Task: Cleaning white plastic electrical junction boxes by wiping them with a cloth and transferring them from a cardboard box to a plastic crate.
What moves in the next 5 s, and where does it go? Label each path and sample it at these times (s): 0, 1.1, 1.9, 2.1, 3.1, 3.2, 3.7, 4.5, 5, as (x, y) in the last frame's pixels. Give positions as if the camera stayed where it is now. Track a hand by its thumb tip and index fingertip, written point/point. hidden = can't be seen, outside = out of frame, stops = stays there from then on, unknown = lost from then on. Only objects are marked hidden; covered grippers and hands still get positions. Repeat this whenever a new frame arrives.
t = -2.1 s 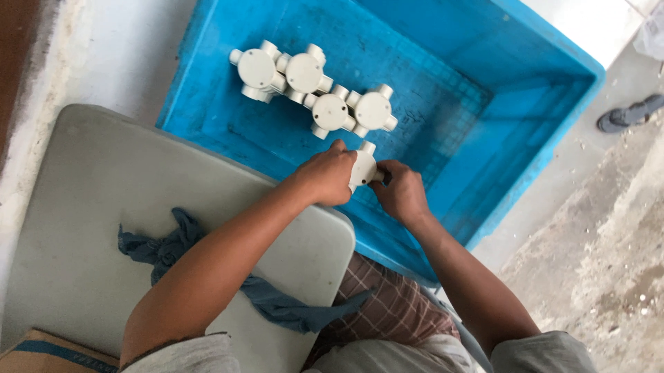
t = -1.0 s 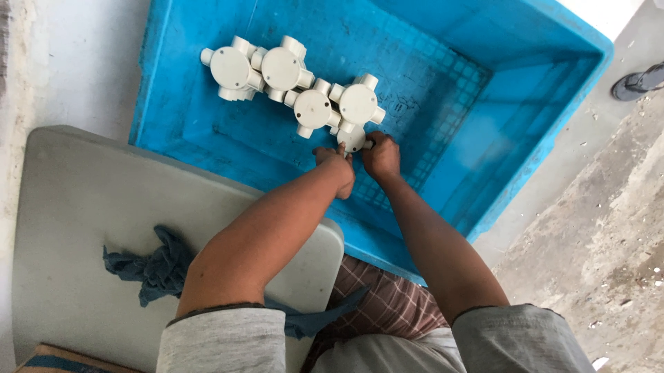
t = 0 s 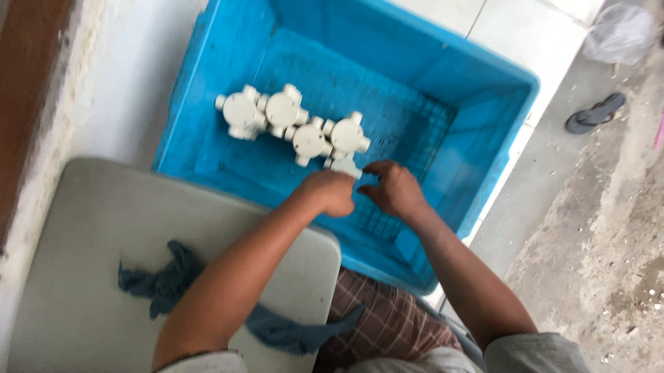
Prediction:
white plastic junction box: hidden hidden outside outside outside outside outside outside (238, 366)
dark blue cloth: (171, 281) (171, 281) (171, 281) (171, 281) (171, 281) (171, 281) (171, 281) (171, 281) (191, 307)
left hand: (349, 202)/(345, 197) (303, 266)/(304, 232) outside outside outside outside outside outside outside
right hand: (364, 187)/(364, 169) (331, 229)/(325, 210) outside outside outside outside outside outside outside

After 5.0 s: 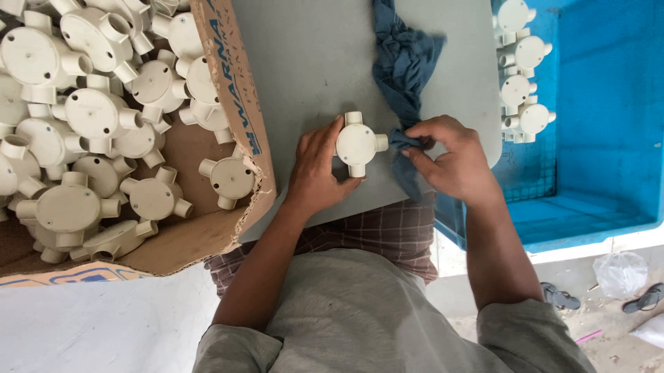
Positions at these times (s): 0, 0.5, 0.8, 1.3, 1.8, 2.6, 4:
dark blue cloth: (405, 67) (402, 71) (392, 75) (403, 76) (401, 76) stops
left hand: (361, 176)/(340, 117) (349, 182)/(338, 120) (353, 172)/(336, 119) (354, 176)/(339, 120) (353, 178)/(341, 120) (347, 172)/(331, 117) (356, 174)/(330, 118)
right hand: (408, 150)/(406, 131) (373, 158)/(368, 141) (339, 162)/(335, 147) (400, 134)/(400, 130) (375, 141)/(373, 127) (329, 168)/(335, 133) (328, 179)/(336, 138)

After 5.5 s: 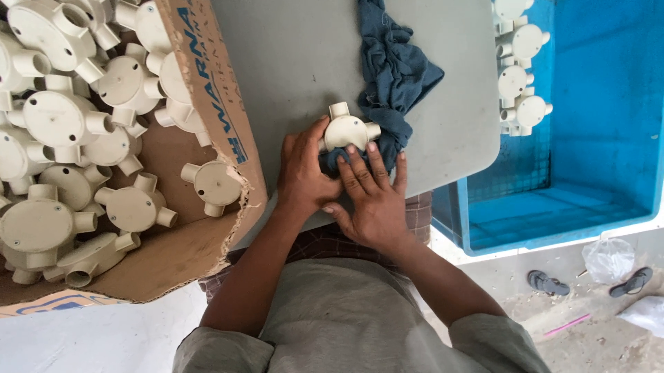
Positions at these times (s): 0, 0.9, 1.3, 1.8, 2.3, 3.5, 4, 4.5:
dark blue cloth: (395, 81) (397, 83) (392, 82) (393, 75) (393, 74) (406, 53) (395, 54) (393, 75)
left hand: (351, 168)/(326, 120) (357, 173)/(333, 126) (343, 170)/(339, 145) (348, 169)/(331, 119) (347, 165)/(320, 113) (344, 161)/(339, 126) (345, 163)/(338, 129) (342, 157)/(330, 120)
right hand: (323, 205)/(338, 159) (334, 196)/(340, 161) (350, 165)/(349, 142) (346, 156)/(353, 122) (336, 165)/(352, 120) (348, 123)/(369, 92) (337, 133)/(349, 119) (355, 154)/(358, 130)

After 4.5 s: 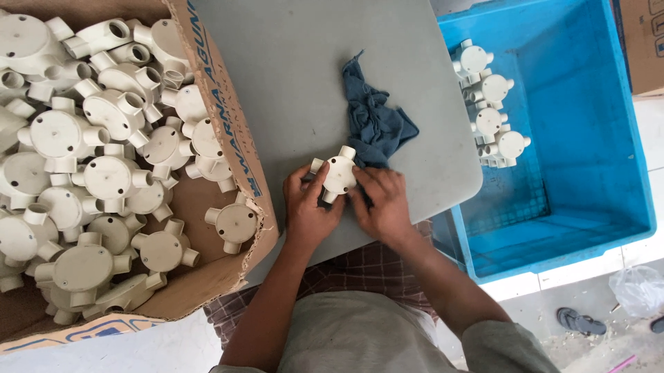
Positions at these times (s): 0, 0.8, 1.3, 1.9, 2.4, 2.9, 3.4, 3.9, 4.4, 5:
white plastic junction box: (337, 174) (339, 171) (334, 176) (333, 178) (331, 176) (336, 169) (334, 172) (345, 178) (495, 188) (501, 186)
dark blue cloth: (375, 124) (374, 129) (372, 133) (374, 141) (368, 140) (373, 139) (374, 143) (381, 165) stops
left hand: (341, 194)/(327, 163) (351, 206)/(320, 167) (341, 195)/(323, 185) (342, 198)/(327, 177) (336, 201)/(328, 171) (348, 204)/(330, 166) (334, 193)/(327, 174) (344, 204)/(317, 179) (504, 198)/(524, 164) (516, 192)/(521, 188)
right hand: (351, 190)/(351, 169) (364, 184)/(366, 159) (368, 190)/(366, 171) (360, 180)/(361, 177) (349, 193)/(351, 171) (349, 190)/(356, 170) (348, 199)/(347, 194) (375, 204)/(392, 160) (524, 207)/(556, 179) (520, 203)/(530, 197)

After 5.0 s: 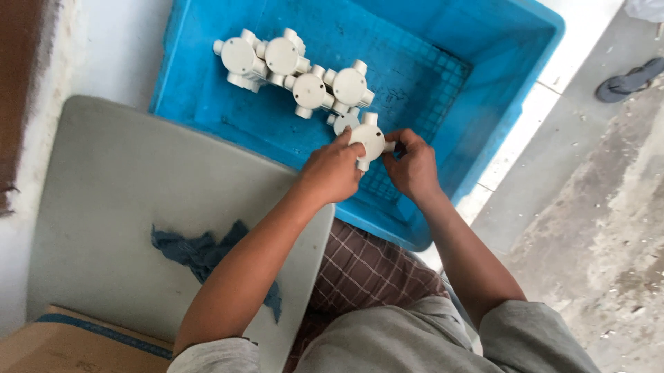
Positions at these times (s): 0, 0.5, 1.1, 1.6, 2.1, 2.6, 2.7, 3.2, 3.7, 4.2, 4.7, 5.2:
white plastic junction box: (366, 142) (351, 135) (349, 123) (345, 123) (345, 123) (345, 123) (345, 123) hidden hidden hidden hidden hidden
left hand: (357, 172)/(362, 157) (343, 172)/(341, 173) (346, 155)/(346, 154) (343, 152)/(345, 151) (335, 148)/(337, 130) (296, 162)/(297, 128) (265, 198)/(267, 158) outside outside outside outside outside
right hand: (386, 154)/(388, 140) (361, 145)/(364, 131) (354, 134)/(364, 121) (363, 133)/(369, 117) (364, 122)/(365, 109) (311, 130)/(309, 117) (271, 150)/(263, 136) outside outside outside outside outside

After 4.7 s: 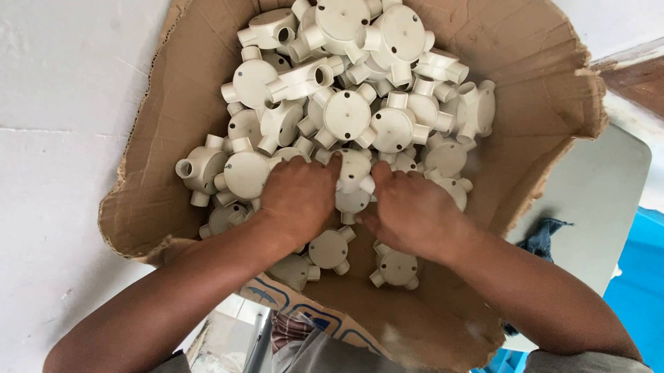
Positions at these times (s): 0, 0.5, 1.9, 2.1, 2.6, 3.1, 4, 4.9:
white plastic junction box: (352, 171) (433, 263) (505, 307) (500, 307) (501, 304) stops
dark blue cloth: (539, 240) (539, 240) (540, 303) (517, 295) (522, 283) (523, 284) (516, 280) (526, 284)
left hand: (325, 188)/(334, 164) (415, 328)/(419, 266) (485, 333)/(500, 285) (472, 326)/(502, 289) (476, 320)/(502, 285) (479, 323)/(502, 286) (478, 318)/(500, 284) (484, 317)/(501, 285)
right hand: (364, 214)/(381, 183) (438, 293)/(468, 232) (561, 332)/(567, 329) (519, 319)/(531, 315) (521, 301)/(536, 291) (525, 317)/(524, 306) (522, 297)/(527, 290) (524, 303)/(526, 299)

